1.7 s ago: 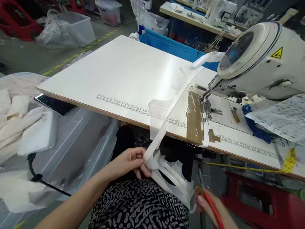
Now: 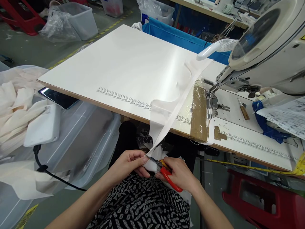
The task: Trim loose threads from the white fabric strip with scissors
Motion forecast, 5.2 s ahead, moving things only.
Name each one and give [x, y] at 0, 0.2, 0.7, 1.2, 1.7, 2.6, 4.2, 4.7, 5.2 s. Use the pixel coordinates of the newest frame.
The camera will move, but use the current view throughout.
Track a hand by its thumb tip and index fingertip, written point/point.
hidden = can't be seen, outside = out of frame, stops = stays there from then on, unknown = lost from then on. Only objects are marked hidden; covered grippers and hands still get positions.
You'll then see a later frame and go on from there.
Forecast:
red-handled scissors: [165, 169] [164, 168] [188, 180] [179, 179] [174, 176] [169, 174] hidden hidden [219, 210]
white fabric strip: [163, 121] [164, 118] [168, 116] [137, 109] [130, 112] [128, 113] hidden [179, 125] [170, 115]
left hand: [111, 156]/[107, 164] [111, 154]/[109, 163] [122, 146]/[123, 149] [107, 159]/[102, 165] [117, 155]/[115, 163] [117, 153]/[113, 163] [113, 87]/[111, 96] [138, 101]/[136, 99] [116, 149]/[113, 153]
right hand: [115, 175]/[130, 170] [116, 174]/[131, 170] [137, 176]/[137, 178] [132, 177]/[133, 182] [124, 180]/[135, 178] [119, 175]/[132, 173] unknown

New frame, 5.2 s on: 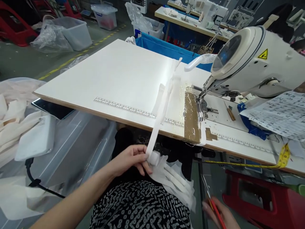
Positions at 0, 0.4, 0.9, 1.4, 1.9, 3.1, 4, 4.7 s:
red-handled scissors: [212, 204] [167, 169] [163, 169] [163, 169] [156, 163] [178, 175] [169, 175] [168, 165]
white fabric strip: [160, 118] [157, 117] [155, 116] [156, 117] [153, 115] [127, 108] [121, 116] [121, 116]
left hand: [113, 153]/[110, 158] [108, 160]/[107, 167] [107, 158]/[105, 167] [106, 159]/[106, 167] [104, 158]/[104, 167] [62, 160]/[59, 158] [111, 150]/[107, 158] [110, 157]/[107, 163]
right hand: [160, 197]/[161, 204] [122, 179]/[134, 176] [118, 180]/[131, 175] [117, 178]/[132, 174] [113, 174]/[128, 169] [132, 178]/[139, 182] [125, 184]/[133, 184] [126, 172]/[135, 178]

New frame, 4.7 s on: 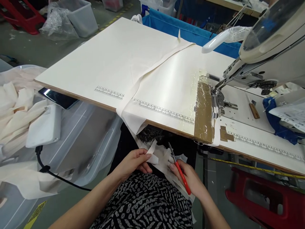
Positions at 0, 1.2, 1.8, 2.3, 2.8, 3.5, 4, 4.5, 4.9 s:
red-handled scissors: [178, 167] [169, 174] [168, 173] [176, 165] [176, 169] [177, 175] [169, 171] [168, 171] [165, 168]
white fabric strip: [128, 109] [125, 108] [125, 109] [133, 105] [144, 117] [160, 113] [159, 115] stops
left hand: [114, 153]/[111, 158] [115, 156]/[112, 163] [115, 158]/[112, 166] [115, 151]/[116, 150] [93, 99]/[88, 92] [109, 157]/[108, 162] [107, 159]/[107, 166] stops
right hand: [130, 168]/[139, 174] [121, 179]/[137, 177] [119, 177]/[134, 176] [126, 160]/[128, 162] unknown

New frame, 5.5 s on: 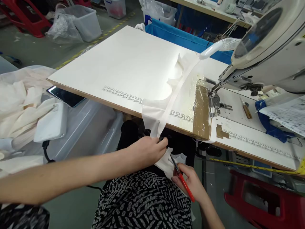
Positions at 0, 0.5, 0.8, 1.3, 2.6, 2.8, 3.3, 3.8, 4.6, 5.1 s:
red-handled scissors: [181, 176] [176, 177] [172, 170] [169, 169] [174, 162] [169, 160] [254, 182] [212, 173] [169, 163] [168, 162]
white fabric strip: [160, 114] [147, 106] [145, 108] [143, 108] [143, 108] [144, 108] [155, 127] [159, 108] stops
left hand: [115, 147]/[121, 146] [107, 153]/[103, 158] [118, 152]/[116, 158] [116, 149]/[112, 158] [121, 152]/[117, 157] [124, 146]/[122, 152] [123, 77]/[122, 76] [113, 146]/[111, 151] [111, 150]/[110, 157] [111, 150]/[110, 158]
right hand: [130, 178]/[139, 178] [128, 175]/[136, 180] [125, 172]/[133, 174] [122, 174]/[134, 173] [122, 165]/[125, 161] [122, 159]/[126, 160] [184, 177]/[180, 177] unknown

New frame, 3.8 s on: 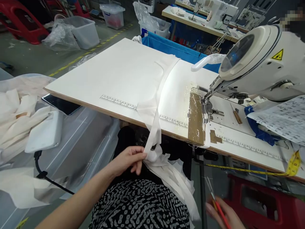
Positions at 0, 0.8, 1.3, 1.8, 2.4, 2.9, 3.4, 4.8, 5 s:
red-handled scissors: [205, 176] [165, 168] [165, 168] [161, 164] [172, 171] [173, 169] [165, 167] [163, 168] [162, 167]
white fabric strip: [153, 114] [154, 114] [154, 115] [153, 114] [154, 113] [137, 111] stops
left hand: [110, 153]/[108, 158] [108, 157]/[108, 165] [108, 157]/[107, 166] [108, 158]/[106, 167] [104, 136]/[104, 140] [110, 165]/[110, 168] [111, 156]/[109, 164] stops

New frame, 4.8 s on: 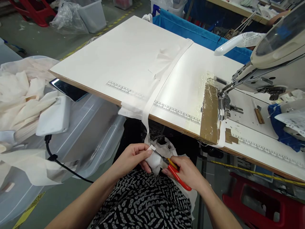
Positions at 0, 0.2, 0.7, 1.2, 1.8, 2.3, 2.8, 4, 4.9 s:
red-handled scissors: [172, 167] [171, 167] [170, 167] [182, 164] [185, 172] [187, 178] [172, 165] [175, 167] [181, 168]
white fabric strip: [147, 106] [147, 106] [146, 106] [156, 101] [161, 122] [170, 110] [167, 110] [167, 106] [139, 104]
left hand: [116, 149]/[114, 157] [116, 149]/[114, 157] [117, 151]/[114, 160] [122, 119]/[116, 113] [112, 113]/[110, 121] [113, 151]/[112, 158] [112, 151]/[111, 158] [107, 140]/[105, 134] [115, 155]/[111, 159]
right hand: [123, 171]/[138, 169] [122, 170]/[137, 168] [123, 169]/[138, 167] [133, 156]/[134, 158] unknown

